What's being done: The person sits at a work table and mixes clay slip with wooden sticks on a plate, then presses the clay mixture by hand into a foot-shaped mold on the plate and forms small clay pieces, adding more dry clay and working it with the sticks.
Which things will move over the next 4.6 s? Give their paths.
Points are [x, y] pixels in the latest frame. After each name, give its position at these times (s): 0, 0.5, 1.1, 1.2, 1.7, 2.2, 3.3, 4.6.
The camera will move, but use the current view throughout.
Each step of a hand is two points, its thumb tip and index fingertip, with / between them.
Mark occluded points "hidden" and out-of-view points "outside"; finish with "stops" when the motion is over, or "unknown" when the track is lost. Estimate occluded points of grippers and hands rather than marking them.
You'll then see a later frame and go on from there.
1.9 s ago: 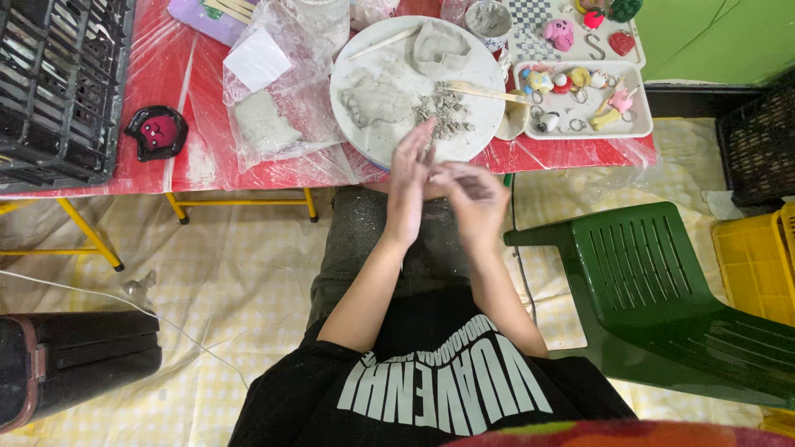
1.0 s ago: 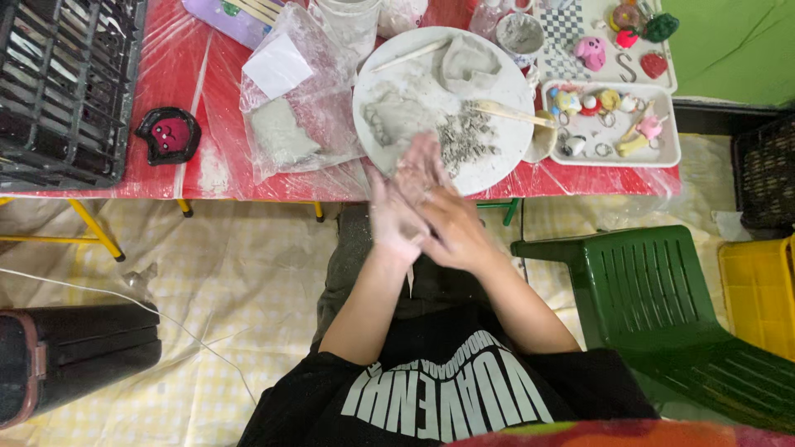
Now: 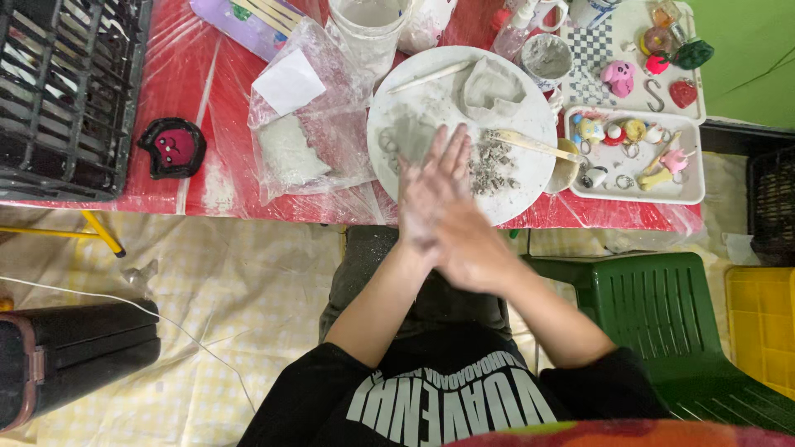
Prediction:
small gray clay ball: hidden hidden [458, 221] [446, 212] [424, 188] [402, 164] [405, 171] [431, 194]
left hand: [413, 164]/[453, 128] [416, 163]/[454, 132] [426, 165]/[470, 138] [418, 169]/[457, 141] [372, 202]/[400, 174] [403, 179]/[405, 162] [411, 183]/[383, 137] [418, 188]/[395, 162]
right hand: [414, 241]/[400, 182] [427, 236]/[422, 162] [508, 191]/[486, 117] [482, 191]/[482, 147] [445, 214]/[440, 196] [423, 176]/[416, 160] [429, 182]/[419, 167] [448, 216]/[461, 203]

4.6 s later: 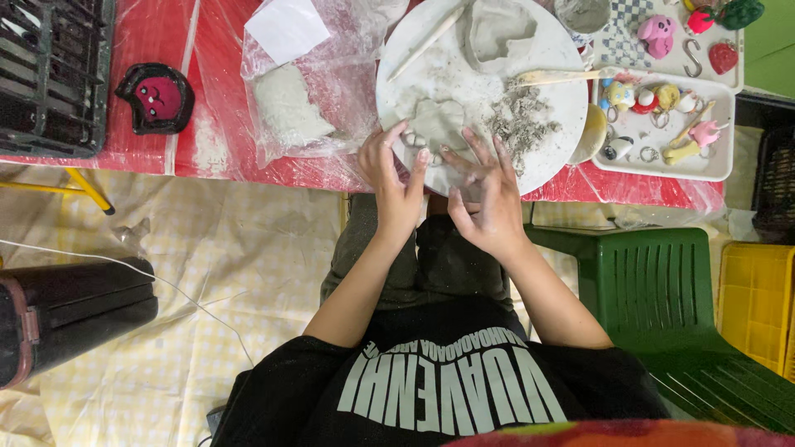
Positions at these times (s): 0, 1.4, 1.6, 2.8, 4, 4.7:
left hand: [425, 154]/[401, 125] [434, 179]/[428, 138] [429, 171]/[440, 136] [435, 175]/[445, 138] [417, 155]/[417, 118] [505, 154]/[496, 132]
right hand: [456, 186]/[472, 172] [461, 177]/[496, 160] [459, 168]/[489, 148] [489, 191]/[530, 174] [511, 163]/[519, 149] [541, 138]/[546, 126]

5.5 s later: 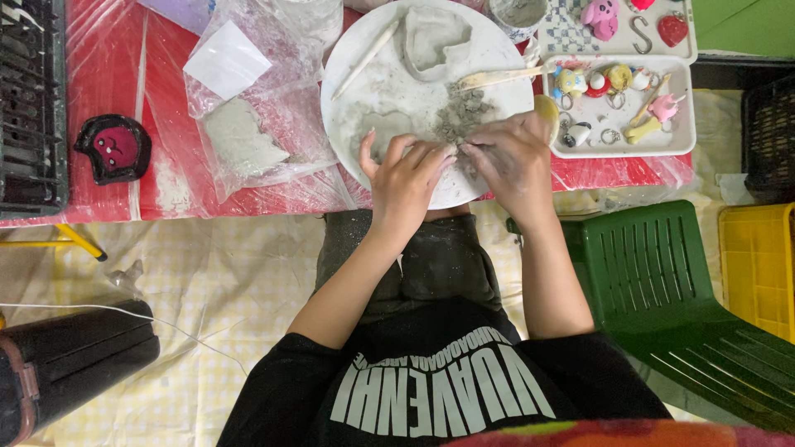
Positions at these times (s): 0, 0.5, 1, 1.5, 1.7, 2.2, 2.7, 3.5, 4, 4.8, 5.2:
small gray clay piece: [455, 149] [454, 154] [455, 151] [458, 147] [459, 144] [460, 136] [455, 147] [422, 124] [435, 146] [423, 174] hidden
left hand: [448, 160]/[446, 147] [450, 169]/[456, 140] [444, 159]/[454, 133] [443, 163]/[455, 145] [445, 155]/[455, 141] [446, 158]/[459, 134] [435, 158]/[443, 150] [417, 131]/[420, 115] [435, 158]/[438, 142] [416, 151]/[433, 145] [406, 117]/[418, 104]
right hand: [466, 151]/[471, 138] [465, 169]/[456, 151] [464, 169]/[457, 146] [458, 161]/[468, 148] [455, 152]/[475, 142] [461, 147]/[479, 127] [458, 152]/[482, 132] [484, 141]/[497, 119] [439, 180]/[442, 149] [427, 193]/[421, 164] [450, 77]/[443, 55]

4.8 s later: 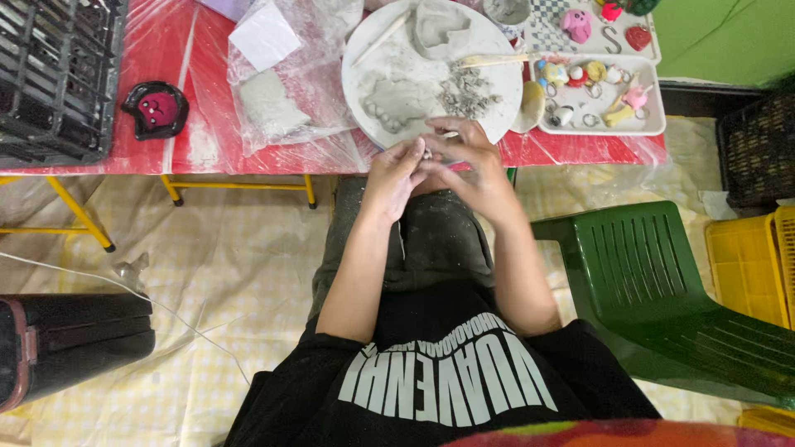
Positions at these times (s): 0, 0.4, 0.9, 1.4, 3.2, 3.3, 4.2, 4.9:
flat wooden sculpting knife: [501, 60] [501, 60] [501, 60] [500, 71] hidden hidden [481, 152] [494, 130]
left hand: [420, 135]/[435, 134] [412, 104]/[423, 95] [478, 84]/[477, 71] [468, 104]/[465, 65] [424, 122]/[429, 103] [423, 122]/[429, 104] [458, 163]/[444, 95] [459, 157]/[442, 87]
right hand: [429, 168]/[425, 138] [451, 59]/[446, 39] [520, 70]/[516, 62] [529, 79]/[523, 59] unknown

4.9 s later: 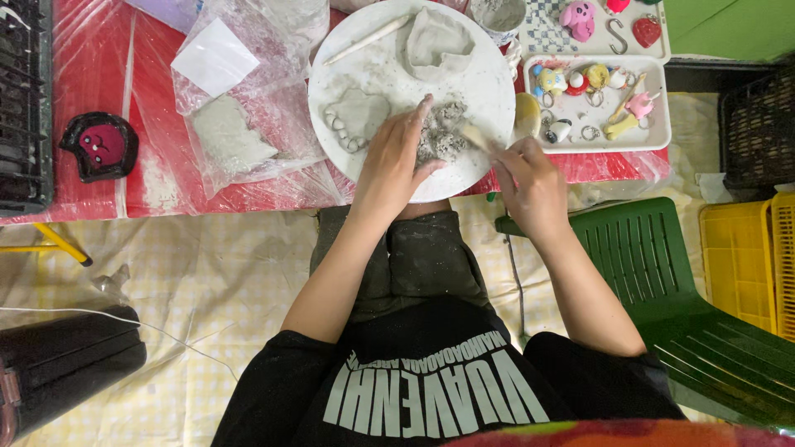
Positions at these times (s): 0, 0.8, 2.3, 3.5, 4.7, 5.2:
flat wooden sculpting knife: [484, 143] [468, 144] [416, 79] [417, 73] [424, 72] [435, 73]
thin pointed wooden stick: [366, 40] [366, 40] hidden [475, 129] [461, 112] [477, 121]
left hand: [447, 169]/[426, 97] [429, 159]/[419, 117] [423, 97]/[415, 91] [431, 93]/[419, 81] [429, 80]/[416, 81] [438, 79]/[431, 76]
right hand: [499, 161]/[495, 147] [490, 175]/[477, 153] [518, 33]/[513, 17] [518, 145]/[508, 129] [494, 123]/[482, 109] [511, 127]/[499, 115]

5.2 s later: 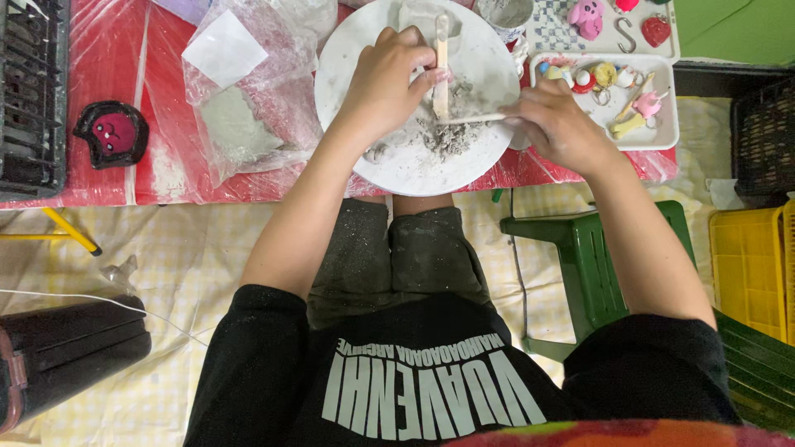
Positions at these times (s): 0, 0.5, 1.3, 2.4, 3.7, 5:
flat wooden sculpting knife: [441, 70] [434, 96] [440, 79] [452, 112] [476, 122] [519, 164]
thin pointed wooden stick: [482, 118] [488, 145] [528, 94] [493, 112] stops
left hand: [444, 76]/[437, 73] [432, 106]/[429, 97] [443, 90]/[436, 83] [446, 86]/[443, 52] [452, 96]/[465, 86] [435, 154]/[437, 131]
right hand: [516, 126]/[505, 113] [514, 159]/[507, 150] [563, 114]/[563, 113] [471, 140]/[471, 128] [490, 148]/[481, 145] [519, 159]/[516, 156]

